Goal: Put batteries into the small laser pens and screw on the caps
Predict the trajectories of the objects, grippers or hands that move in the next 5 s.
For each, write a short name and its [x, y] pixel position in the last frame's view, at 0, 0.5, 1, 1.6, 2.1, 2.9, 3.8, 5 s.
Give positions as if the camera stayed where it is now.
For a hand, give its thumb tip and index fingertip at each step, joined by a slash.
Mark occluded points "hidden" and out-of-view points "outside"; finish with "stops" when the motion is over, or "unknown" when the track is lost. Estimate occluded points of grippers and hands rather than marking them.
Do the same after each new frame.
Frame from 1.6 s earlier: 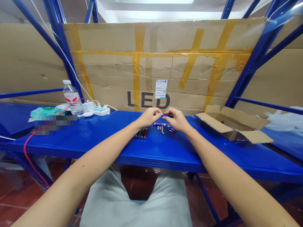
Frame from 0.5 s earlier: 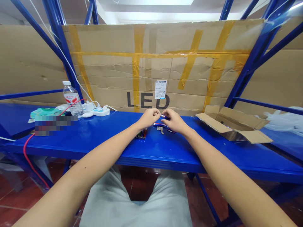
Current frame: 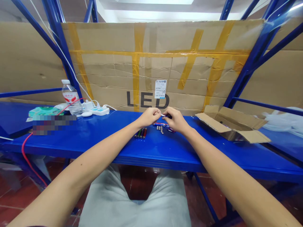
left hand: [161, 115]/[160, 119] [161, 116]/[161, 118] [164, 117]/[165, 117] [164, 117]/[166, 118] [163, 115]/[166, 113] [161, 114]/[161, 115] stops

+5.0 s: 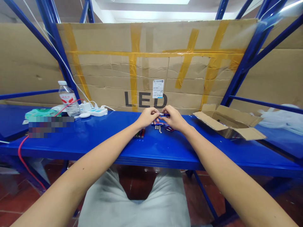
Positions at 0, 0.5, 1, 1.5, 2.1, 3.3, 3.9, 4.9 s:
blue laser pen: [159, 114] [158, 114] [159, 115] [160, 114] [160, 114] [161, 114] [161, 114] [151, 115]
blue pen cap with clip: [164, 115] [164, 114] [163, 115] [163, 114] [164, 114] [164, 114] [163, 114] [169, 125]
left hand: [160, 114]/[160, 116] [160, 113]/[159, 116] [159, 114]/[159, 116] [160, 115]/[160, 117] [159, 113]/[159, 116] [160, 114]/[161, 116] [165, 121]/[166, 110] [155, 113]/[154, 109]
right hand: [162, 117]/[162, 115] [163, 115]/[163, 116] [159, 115]/[163, 119] [161, 115]/[164, 116] [160, 117]/[164, 115] [161, 115]/[165, 113] [160, 112]/[163, 109] [168, 129]/[171, 129]

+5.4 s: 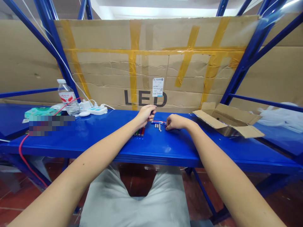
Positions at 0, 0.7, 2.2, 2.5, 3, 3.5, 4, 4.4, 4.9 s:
blue laser pen: [153, 113] [156, 111] [159, 113] [162, 112] [158, 114] [160, 113] stops
blue pen cap with clip: [167, 126] [166, 123] [164, 113] [165, 113] [164, 113] [165, 115] hidden hidden hidden
left hand: [156, 107]/[157, 107] [161, 111]/[160, 110] [161, 115]/[161, 112] [161, 115]/[162, 114] [160, 115]/[160, 112] [159, 114]/[159, 112] [161, 107]/[161, 106] [143, 95]/[155, 102] [143, 96]/[156, 104]
right hand: [167, 130]/[168, 128] [167, 126]/[169, 127] [166, 114]/[168, 113] [165, 115]/[168, 115] [167, 112]/[168, 113] [164, 114]/[163, 115] [163, 115]/[164, 116] [164, 115]/[163, 116] [163, 115]/[162, 117]

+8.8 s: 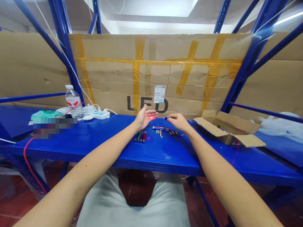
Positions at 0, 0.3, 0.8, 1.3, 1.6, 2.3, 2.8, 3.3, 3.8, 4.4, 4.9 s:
blue laser pen: [167, 118] [167, 117] [167, 117] [167, 117] [166, 119] [161, 121] [162, 120] [161, 126] [161, 126] [160, 126] hidden
left hand: [145, 104]/[157, 110] [145, 104]/[157, 110] [145, 104]/[157, 110] [145, 104]/[157, 110] [145, 103]/[156, 110] [159, 123]/[161, 122] [157, 119]/[158, 120] [157, 124]/[157, 124] [156, 125]/[158, 126] [156, 126]/[157, 127] [146, 128]/[147, 129]
right hand: [167, 118]/[164, 120] [167, 117]/[165, 119] [168, 117]/[165, 118] [167, 118]/[164, 119] [167, 120]/[163, 120] [162, 122]/[163, 122] [168, 122]/[167, 119] [170, 125]/[166, 124] [169, 127]/[166, 128] [168, 128]/[166, 128] [154, 130]/[148, 133]

